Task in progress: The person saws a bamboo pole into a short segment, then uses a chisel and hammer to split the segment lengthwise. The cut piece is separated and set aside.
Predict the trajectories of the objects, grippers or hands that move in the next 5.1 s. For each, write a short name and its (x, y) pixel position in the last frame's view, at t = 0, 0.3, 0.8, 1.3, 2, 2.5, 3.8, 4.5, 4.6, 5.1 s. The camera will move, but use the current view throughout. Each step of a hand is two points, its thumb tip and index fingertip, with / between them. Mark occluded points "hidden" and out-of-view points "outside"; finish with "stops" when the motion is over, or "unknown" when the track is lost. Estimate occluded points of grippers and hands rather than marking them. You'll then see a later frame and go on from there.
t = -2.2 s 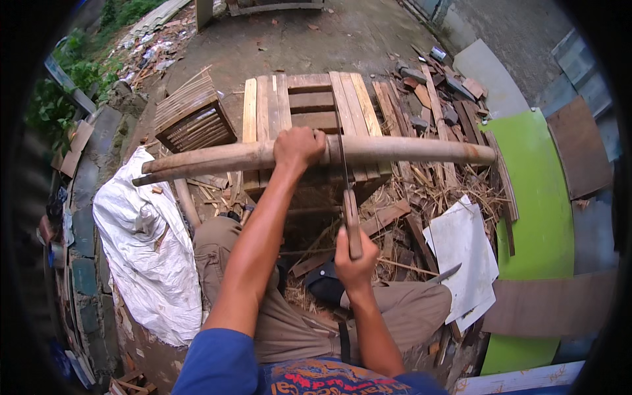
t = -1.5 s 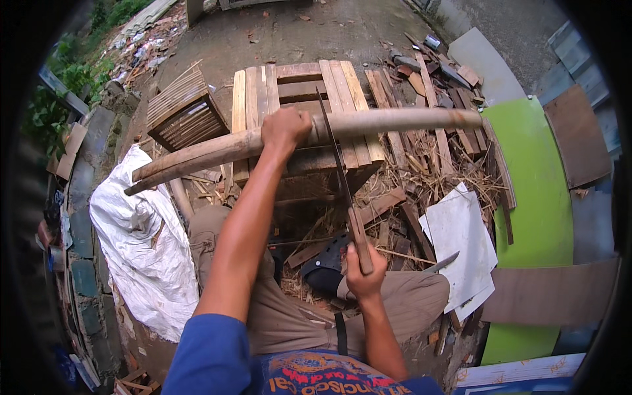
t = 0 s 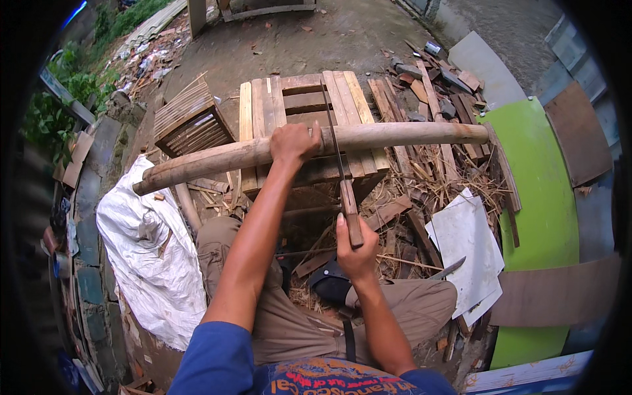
bamboo pole: (316, 141) (312, 143) (312, 142) (313, 142) (312, 144) (314, 141) (312, 141) (314, 136) (313, 136) (309, 126)
hand saw with wooden handle: (342, 173) (348, 209) (352, 198) (345, 178) (341, 184) (349, 220) (341, 179) (361, 167) (380, 178) (405, 218)
left hand: (316, 124)/(302, 137) (311, 122)/(300, 136) (309, 129)/(300, 142) (308, 126)/(297, 139) (306, 125)/(298, 138) (307, 125)/(297, 138) (305, 121)/(297, 133) (307, 119)/(296, 128) (307, 119)/(295, 128) (302, 95)/(295, 102)
right hand: (341, 218)/(344, 231) (349, 261)/(349, 261) (354, 254)/(352, 253) (348, 228)/(347, 235) (342, 240)/(342, 244) (351, 286)/(350, 285) (342, 232)/(342, 232) (352, 218)/(352, 223) (362, 245)/(361, 249) (387, 297)/(389, 278)

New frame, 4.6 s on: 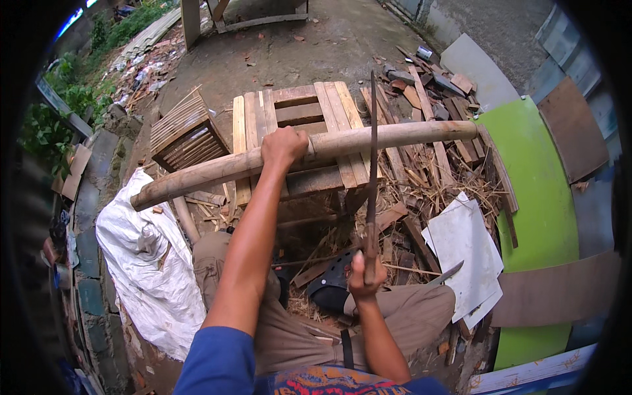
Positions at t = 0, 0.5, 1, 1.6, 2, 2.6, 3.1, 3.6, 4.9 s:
bamboo pole: (307, 148) (302, 138) (304, 145) (308, 154) (305, 151) (304, 147) (306, 149) (303, 150) (311, 165)
hand saw with wooden handle: (373, 188) (398, 227) (365, 232) (348, 222) (343, 202) (343, 216) (347, 233) (344, 212) (371, 188)
left hand: (300, 132)/(289, 141) (294, 108)/(288, 115) (309, 138)/(292, 137) (305, 133)/(294, 141) (306, 133)/(293, 146) (300, 128)/(289, 143) (301, 129)/(290, 140) (301, 133)/(290, 145) (305, 156)/(300, 154)
right hand: (357, 255)/(357, 258) (383, 305)/(385, 286) (366, 302)/(367, 295) (348, 288)/(353, 285) (344, 266)/(350, 272) (345, 283)/(348, 285) (350, 300)/(353, 296) (351, 271)/(351, 275) (345, 271)/(348, 266)

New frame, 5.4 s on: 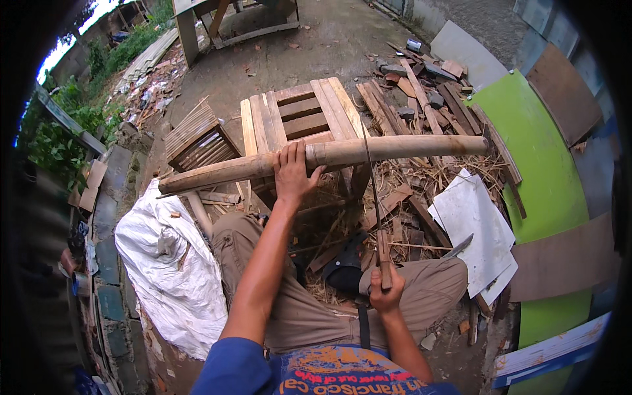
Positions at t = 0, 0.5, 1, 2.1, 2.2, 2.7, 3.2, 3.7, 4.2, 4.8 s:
bamboo pole: (321, 154) (317, 148) (312, 152) (307, 144) (307, 145) (306, 151) stops
hand saw with wooden handle: (377, 209) (373, 204) (342, 194) (357, 207) (358, 206) (351, 202) (341, 185) (324, 148) (334, 177) (348, 206)
left hand: (323, 166)/(303, 142) (321, 149)/(300, 137) (314, 136)/(300, 150) (311, 160)/(293, 135) (314, 155)/(294, 133) (317, 148)/(301, 140) (305, 132)/(296, 144) (301, 135)/(295, 146) stops
right hand: (373, 270)/(376, 272) (375, 256)/(377, 257) (351, 247)/(353, 250) (368, 266)/(371, 272) (368, 265)/(370, 270) (362, 259)/(364, 262) (351, 232)/(354, 241) (333, 185)/(334, 192) (344, 223)/(343, 226) (359, 265)/(358, 258)

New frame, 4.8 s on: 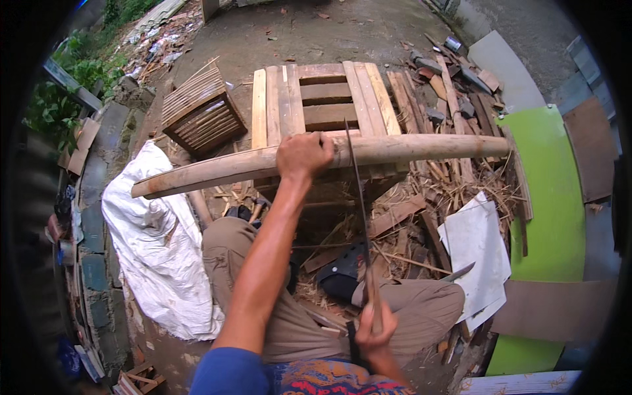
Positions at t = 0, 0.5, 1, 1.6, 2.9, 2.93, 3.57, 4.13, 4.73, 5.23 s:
bamboo pole: (325, 153) (329, 153) (325, 156) (330, 164) (330, 148) (332, 148) (330, 145) (328, 143) (333, 142) (334, 144)
hand saw with wooden handle: (365, 232) (361, 215) (356, 185) (389, 221) (364, 217) (366, 217) (366, 197) (363, 186) (359, 169) (362, 151)
left hand: (323, 134)/(314, 143) (322, 140)/(312, 144) (319, 144)/(314, 146) (339, 168)/(325, 149) (337, 150)/(317, 133) (337, 144)/(317, 133) (334, 129)/(318, 136) (330, 123)/(311, 134) (329, 124)/(309, 134) (328, 128)/(314, 136)
right hand: (366, 303)/(365, 293) (364, 287)/(361, 281) (360, 242)/(355, 241) (380, 286)/(374, 292) (366, 279)/(365, 285) (367, 278)/(366, 284) (375, 257)/(371, 264) (370, 243)/(368, 251) (365, 231)/(362, 234) (368, 214)/(363, 221)

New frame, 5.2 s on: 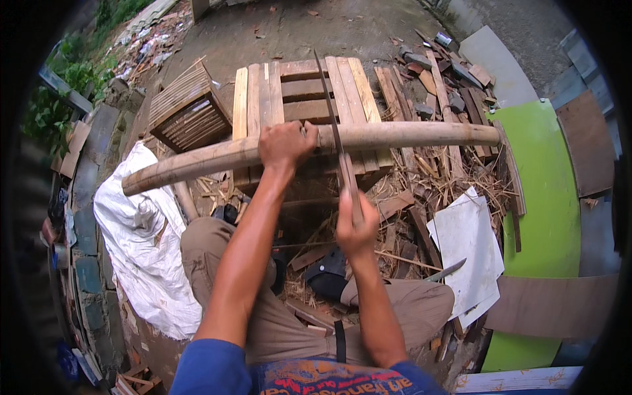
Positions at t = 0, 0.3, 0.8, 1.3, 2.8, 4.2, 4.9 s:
hand saw with wooden handle: (340, 146) (348, 222) (343, 203) (343, 200) (343, 168) (342, 154) (340, 217)
right hand: (346, 211)/(343, 218) (353, 288)/(352, 285) (348, 264)/(345, 261) (345, 268)/(344, 269) (351, 231)/(348, 243) (347, 219)/(344, 228) (338, 284)/(337, 282)

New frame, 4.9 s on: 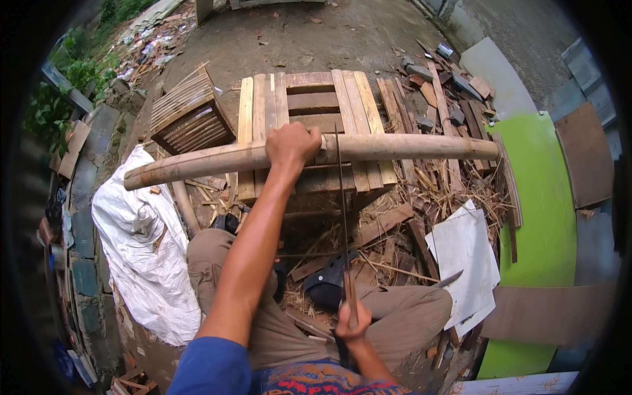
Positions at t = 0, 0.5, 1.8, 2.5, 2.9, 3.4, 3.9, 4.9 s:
bamboo pole: (314, 149) (315, 146) (309, 147) (312, 154) (310, 151) (318, 136) (322, 121) (323, 154)
hand saw with wooden handle: (345, 232) (344, 232) (345, 209) (344, 151) (348, 193) (401, 216) (385, 252) (377, 252)
left hand: (310, 129)/(296, 141) (310, 126)/(296, 133) (306, 130)/(297, 140) (311, 138)/(309, 143) (309, 138)/(305, 142) (306, 110)/(298, 117) (316, 106)/(303, 104) (319, 167)/(301, 146)
right hand: (342, 297)/(341, 294) (342, 293)/(340, 288) (350, 268)/(346, 267) (355, 202)/(350, 212) (355, 242)/(350, 243) (388, 296)/(389, 295) (369, 330)/(374, 318) (365, 319)/(367, 307)

